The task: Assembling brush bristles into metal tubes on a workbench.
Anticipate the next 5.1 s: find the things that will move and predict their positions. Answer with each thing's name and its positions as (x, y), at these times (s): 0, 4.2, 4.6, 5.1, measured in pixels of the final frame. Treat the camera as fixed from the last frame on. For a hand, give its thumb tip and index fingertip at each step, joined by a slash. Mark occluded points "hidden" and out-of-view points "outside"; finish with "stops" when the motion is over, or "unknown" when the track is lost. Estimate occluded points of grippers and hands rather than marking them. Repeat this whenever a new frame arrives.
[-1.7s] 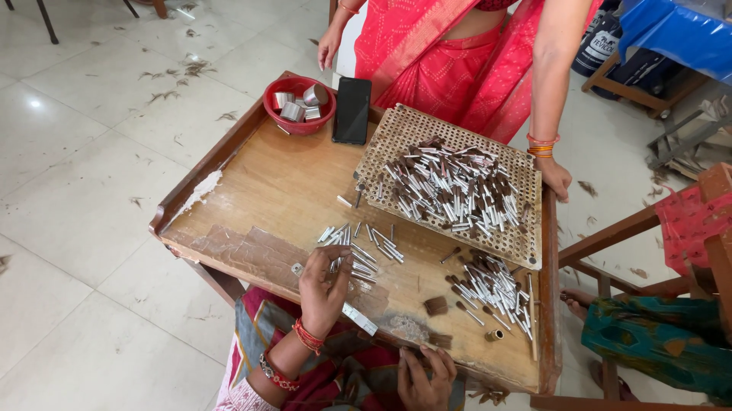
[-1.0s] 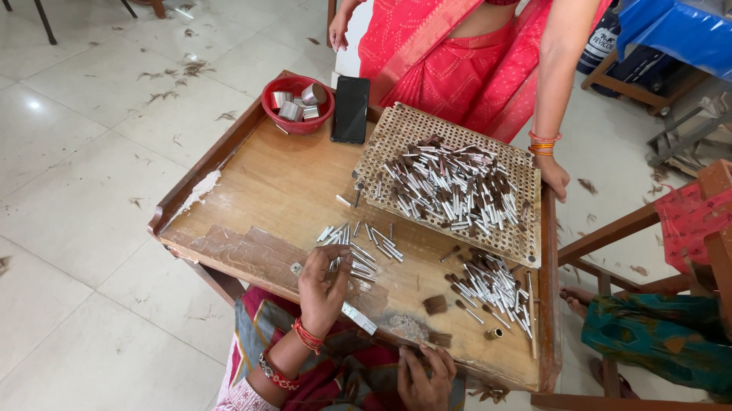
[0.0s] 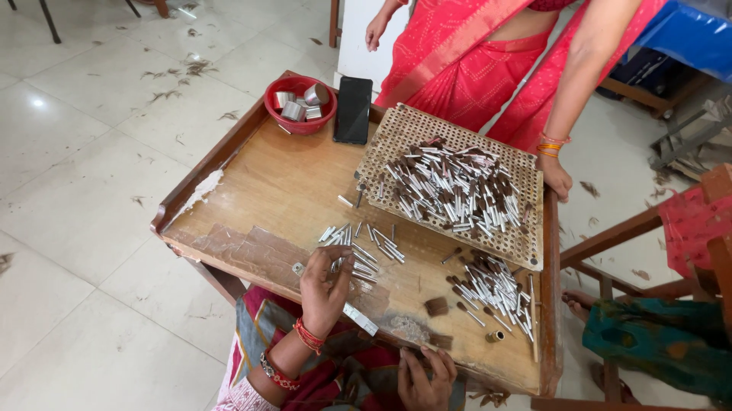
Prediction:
left hand: (349, 258)/(348, 251) (291, 209)/(285, 197) (256, 195)/(237, 180) (270, 203)/(257, 187)

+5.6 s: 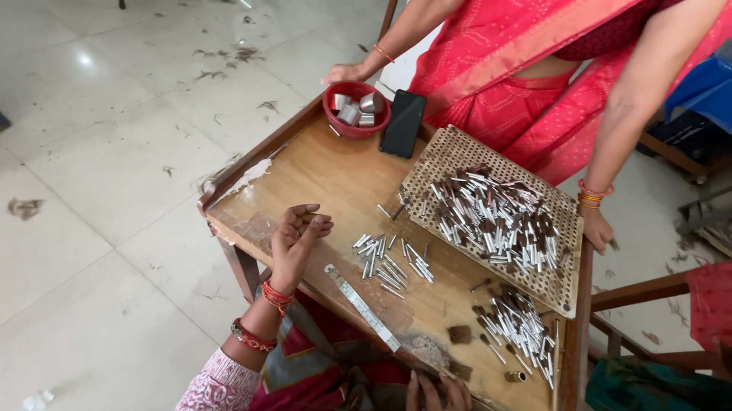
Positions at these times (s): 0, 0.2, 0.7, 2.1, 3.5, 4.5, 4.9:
left hand: (316, 220)/(315, 206) (319, 219)/(319, 209) (320, 222)/(320, 213) (322, 223)/(322, 214) (262, 196)/(267, 210) (265, 198)/(273, 213) (302, 219)/(302, 218)

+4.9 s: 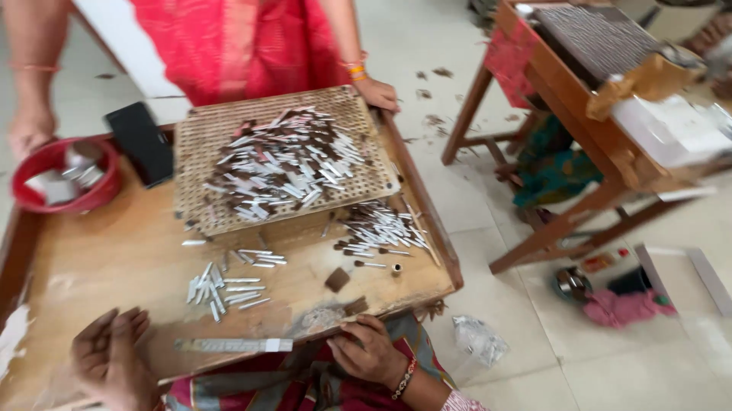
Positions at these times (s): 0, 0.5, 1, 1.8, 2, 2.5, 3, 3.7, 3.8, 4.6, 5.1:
steel ruler: (234, 345) (234, 345) (225, 336) (169, 390) (203, 365) (220, 343) (190, 336) stops
small tuft of brown bristles: (356, 306) (356, 306) (356, 306) (356, 306) (356, 306) (356, 306) (356, 306) (356, 306) (356, 306) (346, 312) (347, 326)
left hand: (112, 322)/(114, 320) (152, 349)/(136, 341) (233, 366)/(229, 337) (171, 403)/(168, 381) (202, 398)/(192, 364) (224, 358)/(227, 331) (287, 355)/(282, 303) (314, 331)/(304, 286) (296, 336)/(290, 289) (287, 333)/(283, 321) (344, 339)/(342, 328)
right hand: (332, 344)/(335, 341) (330, 335)/(333, 332) (309, 341)/(295, 330) (269, 350)/(239, 331) (268, 352)/(244, 333) (335, 390)/(320, 382) (369, 318)/(350, 275) (368, 309)/(345, 264) (350, 318)/(338, 278) (352, 317)/(342, 310) (362, 338)/(348, 322)

